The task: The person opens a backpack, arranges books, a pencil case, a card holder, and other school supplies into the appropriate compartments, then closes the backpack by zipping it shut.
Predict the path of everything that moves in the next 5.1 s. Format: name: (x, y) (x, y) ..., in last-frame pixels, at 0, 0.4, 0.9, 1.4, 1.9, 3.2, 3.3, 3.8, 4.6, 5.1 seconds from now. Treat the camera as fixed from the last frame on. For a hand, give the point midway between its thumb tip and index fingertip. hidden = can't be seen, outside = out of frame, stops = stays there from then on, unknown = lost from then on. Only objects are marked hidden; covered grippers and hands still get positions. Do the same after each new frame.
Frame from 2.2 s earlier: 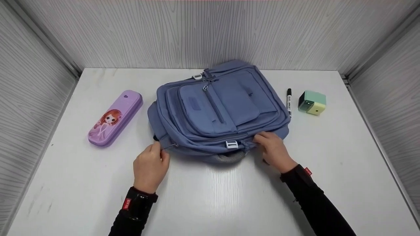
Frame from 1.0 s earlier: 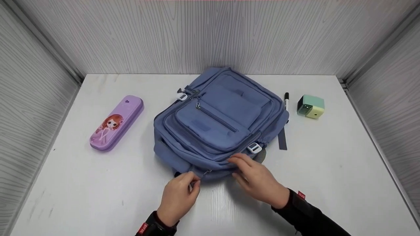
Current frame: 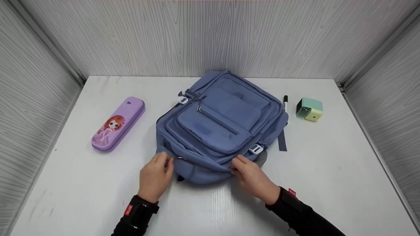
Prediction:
blue backpack: (220, 125) (222, 128) (220, 130) (222, 131) (223, 132) (227, 138) (227, 139) stops
left hand: (168, 158) (148, 152) (141, 153) (158, 168) (160, 172) (163, 124) (163, 122) (164, 119) (197, 145) (191, 156)
right hand: (231, 167) (241, 168) (251, 167) (248, 162) (215, 172) (231, 177) (232, 178) (236, 181) stops

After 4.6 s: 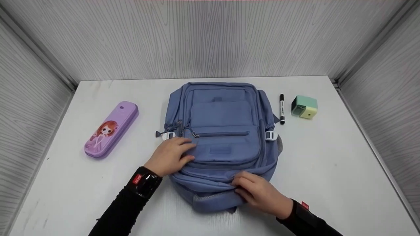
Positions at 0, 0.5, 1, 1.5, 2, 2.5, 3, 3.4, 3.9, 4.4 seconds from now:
blue backpack: (221, 144) (221, 144) (220, 142) (211, 137) (208, 134) (212, 132) (210, 134) (212, 132) stops
left hand: (192, 148) (187, 159) (188, 160) (205, 168) (220, 169) (227, 171) (176, 151) (173, 148) (173, 149) (181, 153)
right hand: (230, 185) (231, 183) (237, 176) (257, 156) (265, 134) (269, 123) (255, 137) (201, 162) (185, 175) (191, 164)

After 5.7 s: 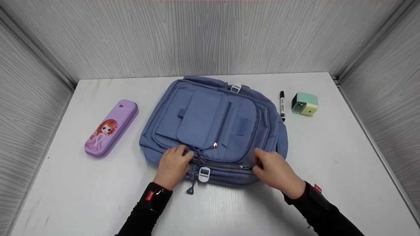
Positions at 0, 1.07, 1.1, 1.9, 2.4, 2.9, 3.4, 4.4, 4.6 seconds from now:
left hand: (187, 154) (186, 155) (186, 155) (250, 170) (245, 164) (242, 169) (223, 174) (194, 170) (209, 171)
right hand: (255, 162) (277, 120) (276, 120) (274, 124) (275, 125) (276, 131) (275, 131) (266, 123) (266, 123)

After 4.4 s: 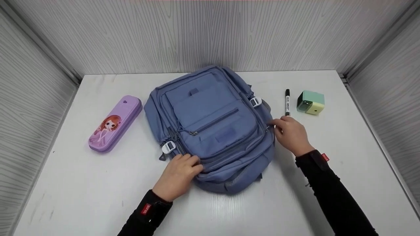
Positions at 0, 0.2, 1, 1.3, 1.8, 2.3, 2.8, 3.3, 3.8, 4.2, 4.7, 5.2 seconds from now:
blue backpack: (211, 128) (211, 128) (213, 128) (218, 128) stops
left hand: (196, 168) (211, 170) (218, 163) (205, 160) (190, 155) (191, 156) (191, 157) (189, 158) (186, 157) (186, 158) (185, 156) (120, 134)
right hand: (270, 122) (270, 123) (272, 133) (271, 147) (260, 162) (263, 149) (269, 123) (270, 105) (252, 122) (234, 147) (234, 147) (241, 117)

